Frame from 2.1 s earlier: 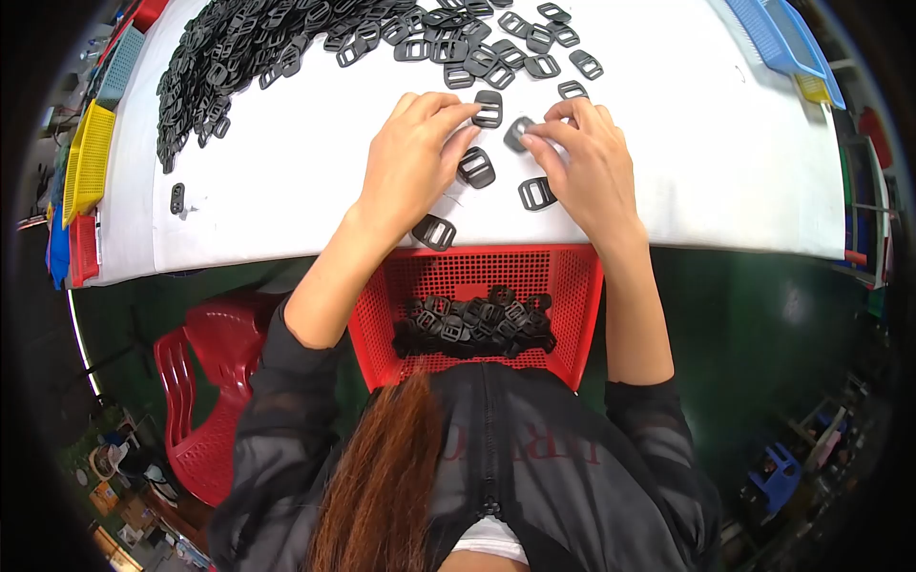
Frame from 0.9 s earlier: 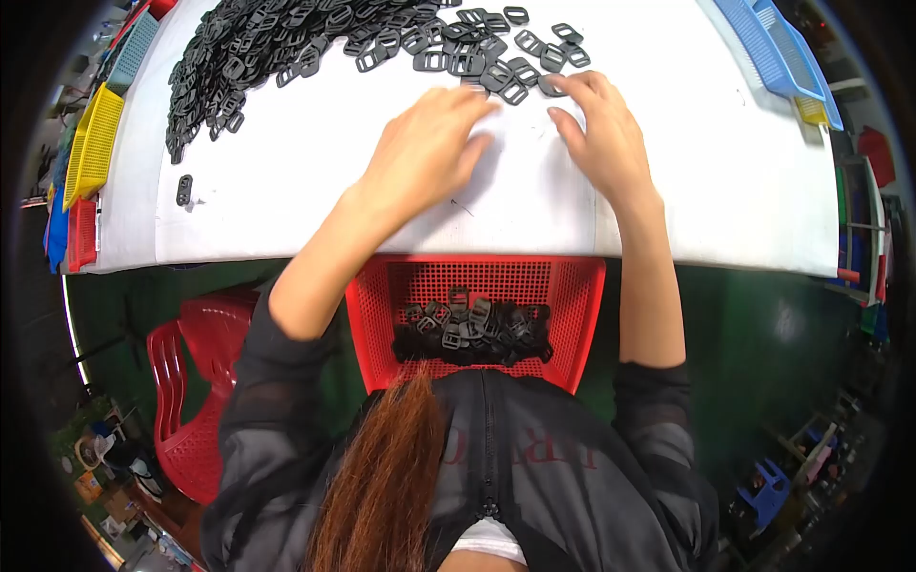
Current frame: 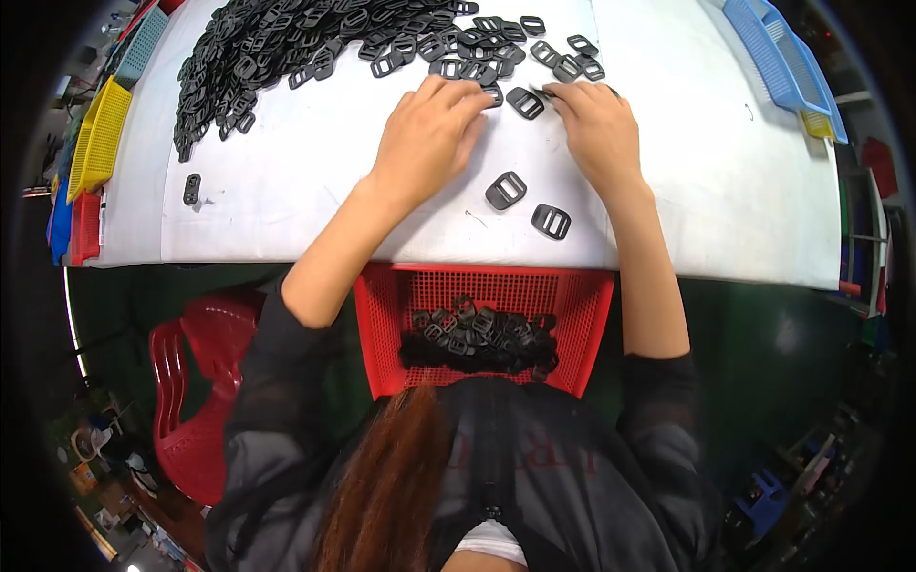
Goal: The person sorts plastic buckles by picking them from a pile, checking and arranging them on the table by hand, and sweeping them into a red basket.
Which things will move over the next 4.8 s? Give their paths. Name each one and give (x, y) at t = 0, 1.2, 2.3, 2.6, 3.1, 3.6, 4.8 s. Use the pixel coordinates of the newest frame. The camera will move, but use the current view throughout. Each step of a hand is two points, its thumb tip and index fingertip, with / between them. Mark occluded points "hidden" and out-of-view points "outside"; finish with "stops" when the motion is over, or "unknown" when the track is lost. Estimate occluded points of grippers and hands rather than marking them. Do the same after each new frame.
black plastic buckle: (505, 190) (505, 190) (506, 247) hidden hidden hidden hidden
black plastic buckle: hidden hidden hidden hidden hidden (486, 186) (469, 194)
black plastic buckle: hidden hidden hidden hidden hidden (557, 170) (537, 228)
black plastic buckle: hidden hidden hidden hidden hidden (479, 135) (507, 149)
left hand: (478, 123)/(488, 100) (451, 122)/(464, 104) (461, 171)/(480, 154) (480, 169)/(491, 156) (481, 130)/(498, 99) (480, 214)/(477, 191) (502, 144)/(503, 133)
right hand: (563, 106)/(548, 90) (587, 124)/(566, 111) (551, 171)/(526, 145) (564, 183)/(548, 158) (521, 89)/(505, 80) (550, 186)/(554, 160) (556, 209)/(561, 185)

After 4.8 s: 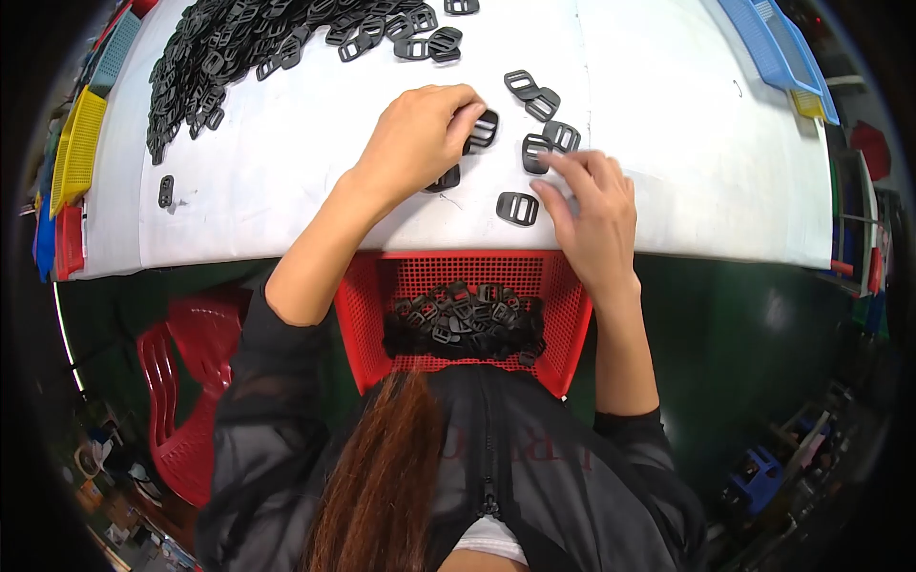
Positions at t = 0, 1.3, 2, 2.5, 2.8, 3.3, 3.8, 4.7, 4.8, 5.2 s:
black plastic buckle: hidden hidden (541, 152) (509, 156) (515, 190) stops
black plastic buckle: hidden hidden (454, 153) (460, 165) (447, 193) stops
black plastic buckle: hidden hidden hidden (424, 130) (426, 131) (423, 149) stops
black plastic buckle: hidden hidden (485, 100) (485, 100) (485, 100) (503, 126) (508, 138) stops
left hand: (477, 122)/(477, 111) (389, 39)/(396, 29) (433, 109)/(444, 74) (451, 188)/(459, 159) (423, 145)/(427, 114) (451, 137)/(445, 104) (436, 80)/(441, 59) (440, 42)/(440, 23) (438, 76)/(440, 54) (378, 106)/(386, 75)
right hand: (537, 189)/(541, 162) (439, 280)/(423, 241) (547, 175)/(547, 144) (517, 157)/(518, 141) (565, 157)/(564, 137) (507, 141)/(502, 112) (501, 72)/(498, 64) (545, 74)/(538, 63) (555, 106)/(549, 91) (527, 115)/(530, 81)

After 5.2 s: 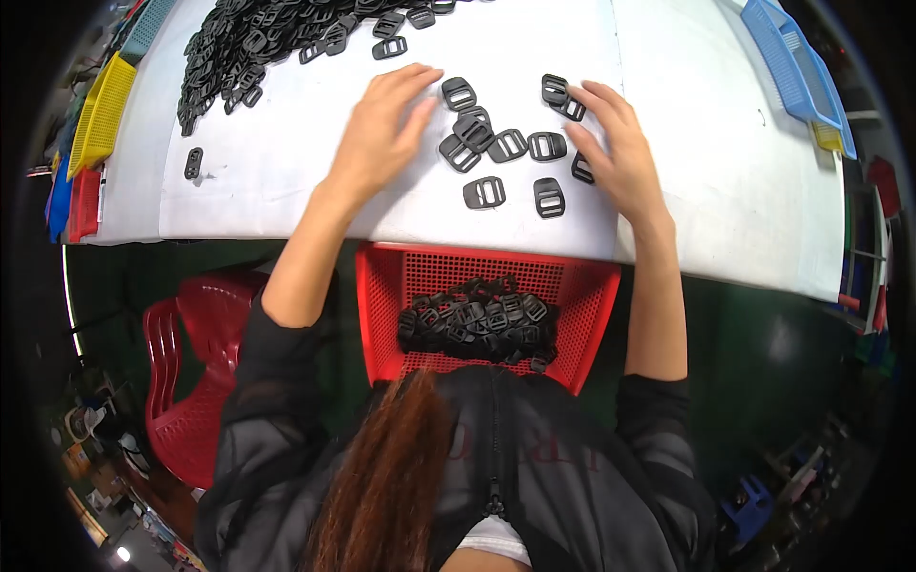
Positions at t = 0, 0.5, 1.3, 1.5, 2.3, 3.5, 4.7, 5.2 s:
black plastic buckle: hidden hidden hidden hidden (481, 128) (493, 174) stops
left hand: (425, 101)/(434, 72) (459, 254)/(477, 232) (262, 50)/(247, 46) (346, 39)/(324, 29) (453, 154)/(465, 112) (479, 124)/(485, 105) (427, 69)/(447, 50) (394, 57)/(395, 42)
right hand: (566, 126)/(572, 94) (517, 287)/(512, 245) (527, 202)/(518, 186) (459, 159)/(450, 111) (505, 151)/(503, 124) (529, 104)/(533, 86) (499, 108)/(476, 97) (547, 81)/(536, 63)

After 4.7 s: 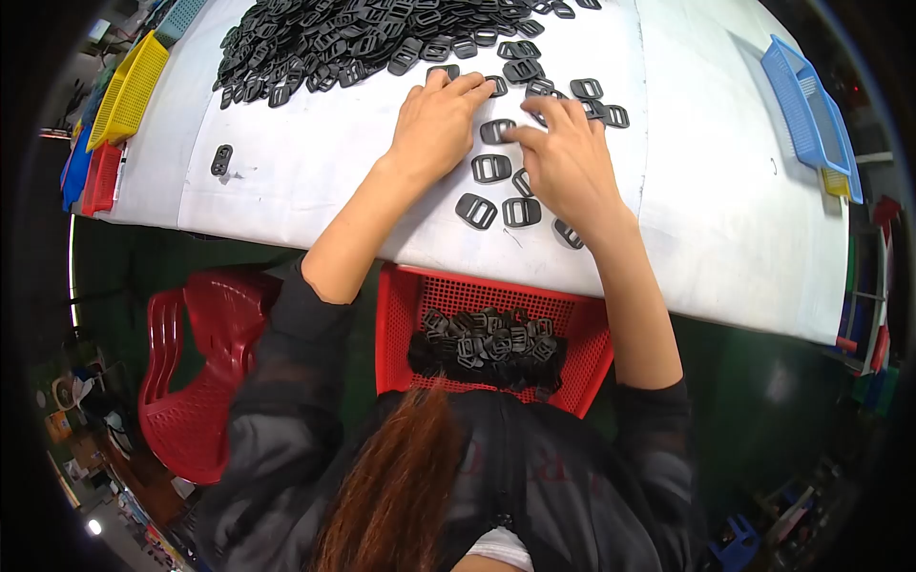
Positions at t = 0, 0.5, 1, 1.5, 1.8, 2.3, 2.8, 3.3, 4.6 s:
black plastic buckle: (442, 73) (438, 80) (434, 98) (430, 118) hidden hidden hidden hidden hidden
black plastic buckle: hidden hidden hidden hidden hidden (591, 131) (587, 126) (577, 186) hidden
left hand: (467, 102)/(487, 86) (436, 86)/(437, 70) (445, 106)/(465, 92) (413, 108)/(427, 94) (485, 115)/(499, 89) (516, 247)/(539, 218) (559, 118)/(564, 101) (549, 117)/(569, 112) (547, 98)/(547, 65)
right hand: (532, 149)/(511, 136) (577, 126)/(569, 107) (575, 115)/(552, 91) (552, 93)/(557, 93) (581, 143)/(568, 128) (556, 198)/(548, 175) (585, 127)/(595, 112) (639, 145)/(626, 129) (512, 304)/(501, 282)

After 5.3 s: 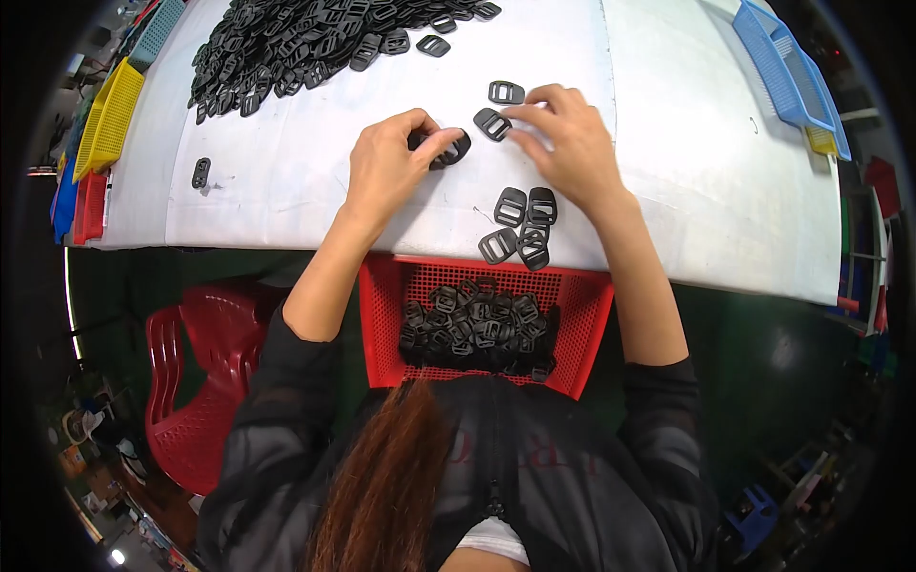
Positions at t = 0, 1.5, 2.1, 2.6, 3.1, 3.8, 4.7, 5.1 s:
black plastic buckle: hidden hidden (483, 166) (487, 174) (501, 206) (501, 206) hidden hidden
black plastic buckle: hidden hidden (456, 144) (457, 170) (459, 198) (459, 198) hidden hidden
black plastic buckle: hidden hidden hidden (484, 138) (501, 129) (483, 156) hidden hidden
left hand: (447, 138)/(434, 136) (419, 69)/(405, 45) (448, 169)/(457, 139) (477, 197)/(482, 172) (486, 141)/(498, 126) (426, 151)/(440, 128) (472, 228)/(481, 214) (481, 106)/(469, 73)
right hand: (513, 131)/(513, 117) (472, 141)/(477, 81) (511, 154)/(502, 128) (558, 172)/(557, 151) (575, 138)/(576, 118) (582, 169)/(590, 149) (512, 241)/(513, 220) (506, 120)/(508, 106)

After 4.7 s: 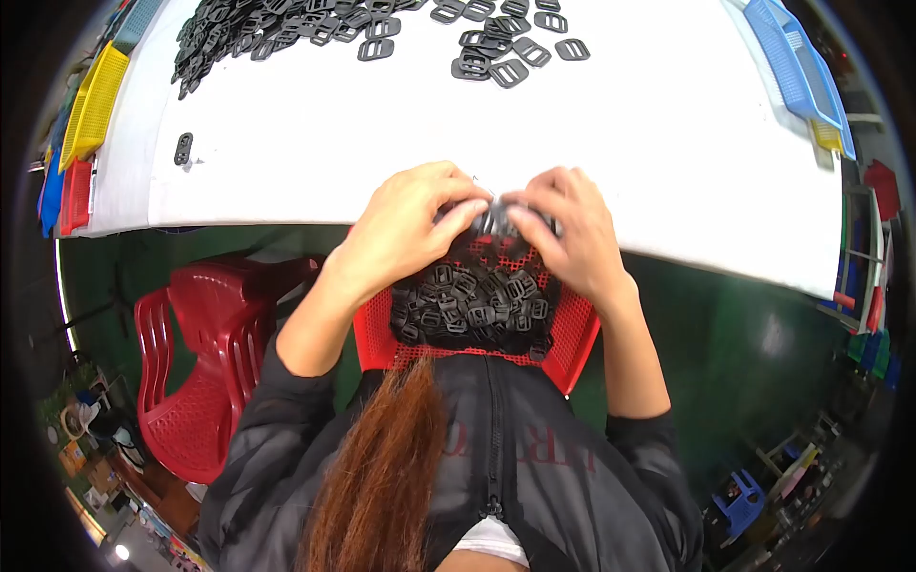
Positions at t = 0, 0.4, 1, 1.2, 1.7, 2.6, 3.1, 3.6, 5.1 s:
black plastic buckle: hidden (505, 72) (514, 82) (518, 163) (518, 163) (518, 163) (518, 163) (518, 163) hidden
black plastic buckle: hidden (531, 47) (531, 47) (531, 47) (537, 112) (537, 134) (537, 134) (537, 134) hidden
left hand: (471, 198)/(480, 184) (482, 69)/(470, 35) (473, 53)/(467, 30) (471, 36)/(467, 28) (464, 67)/(468, 38) (476, 48)/(473, 49) (514, 1)/outside (543, 19)/(544, 7) (435, 208)/(447, 195)
right hand: (513, 213)/(515, 191) (508, 84)/(511, 70) (510, 104)/(518, 84) (534, 105)/(538, 86) (535, 91)/(538, 76) (521, 39)/(532, 23) (542, 35)/(538, 19) (601, 89)/(591, 83) (477, 239)/(472, 226)

